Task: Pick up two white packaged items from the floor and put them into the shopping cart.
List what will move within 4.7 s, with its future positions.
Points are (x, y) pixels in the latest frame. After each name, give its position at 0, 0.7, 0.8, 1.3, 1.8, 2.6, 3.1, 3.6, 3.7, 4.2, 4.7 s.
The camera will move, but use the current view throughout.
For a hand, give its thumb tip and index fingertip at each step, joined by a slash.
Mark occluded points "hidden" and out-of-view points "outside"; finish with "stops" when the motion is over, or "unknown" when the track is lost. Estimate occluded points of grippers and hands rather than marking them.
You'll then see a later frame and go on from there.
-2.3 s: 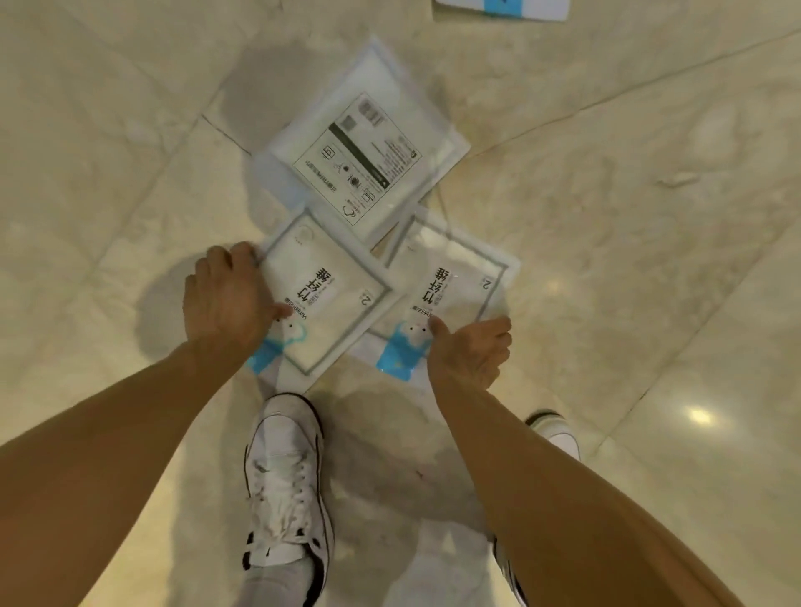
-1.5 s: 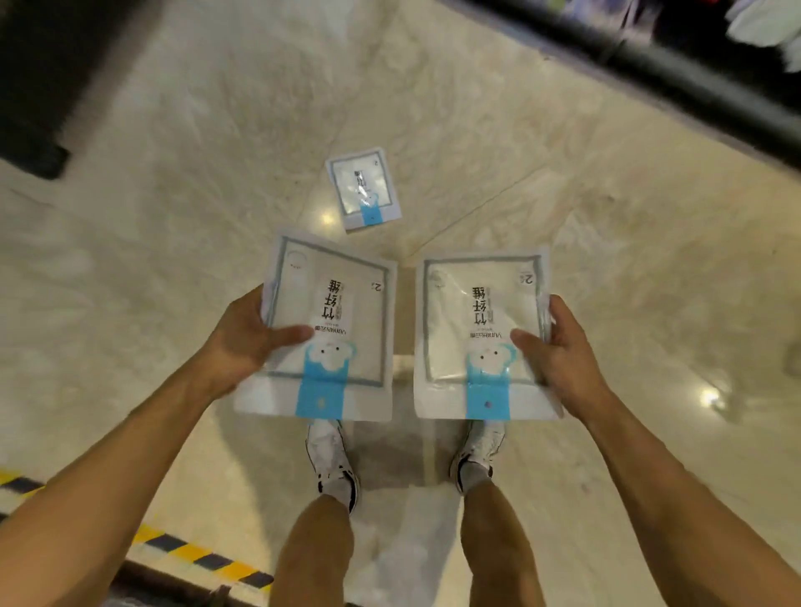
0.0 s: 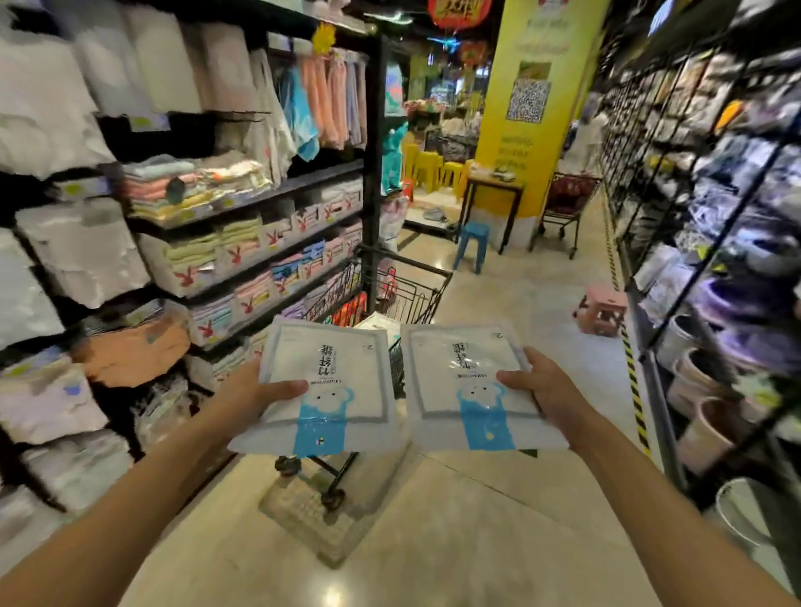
white packet with blue bear: (324, 388) (370, 283) (363, 281) (350, 314) (357, 345) (346, 355) stops
white packet with blue bear: (476, 387) (443, 272) (433, 266) (396, 290) (383, 323) (382, 329) stops
left hand: (321, 379)/(305, 376) (361, 280)/(355, 273) (357, 279)/(350, 274) (348, 312)/(334, 310) (356, 344)/(342, 346) (345, 305)/(330, 309) (323, 334)/(287, 338) outside unknown
right hand: (499, 378)/(499, 364) (453, 263)/(452, 258) (444, 258)/(441, 250) (405, 282)/(399, 277) (390, 312)/(383, 307) (363, 285)/(356, 283) (305, 298)/(273, 299) outside outside unknown

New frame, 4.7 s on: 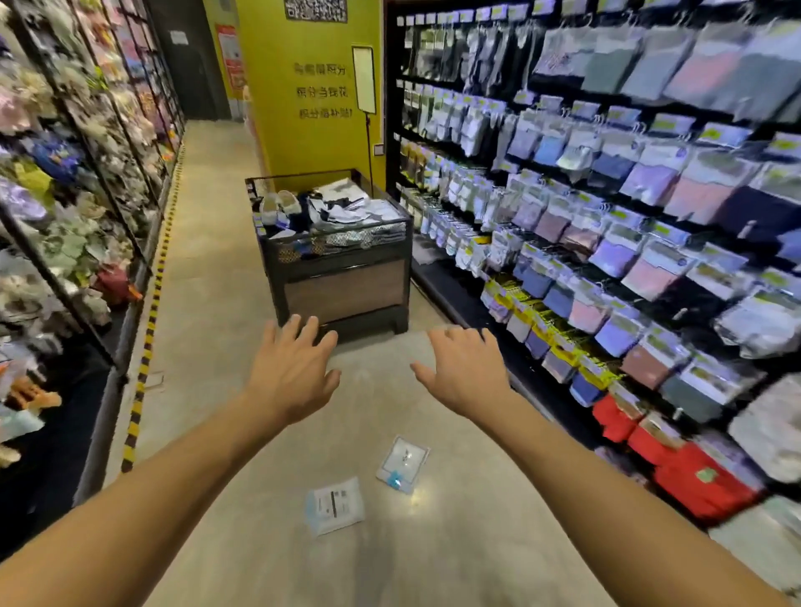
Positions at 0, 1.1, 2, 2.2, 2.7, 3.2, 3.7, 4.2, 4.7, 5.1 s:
white packet with barcode label: (334, 506) (334, 506) (347, 454) (357, 406) (420, 334) (678, 556) hidden hidden hidden hidden
white packet with blue bear: (403, 464) (403, 464) (403, 456) (414, 420) (493, 377) outside hidden hidden hidden hidden
left hand: (343, 365)/(335, 326) (322, 502)/(330, 488) (346, 447)/(345, 439) (355, 399)/(353, 393) (422, 317)/(429, 309) (700, 514)/(721, 511) unknown
right hand: (412, 362)/(434, 341) (397, 465)/(412, 466) (410, 464)/(414, 458) (424, 426)/(430, 419) (505, 394)/(523, 382) outside unknown

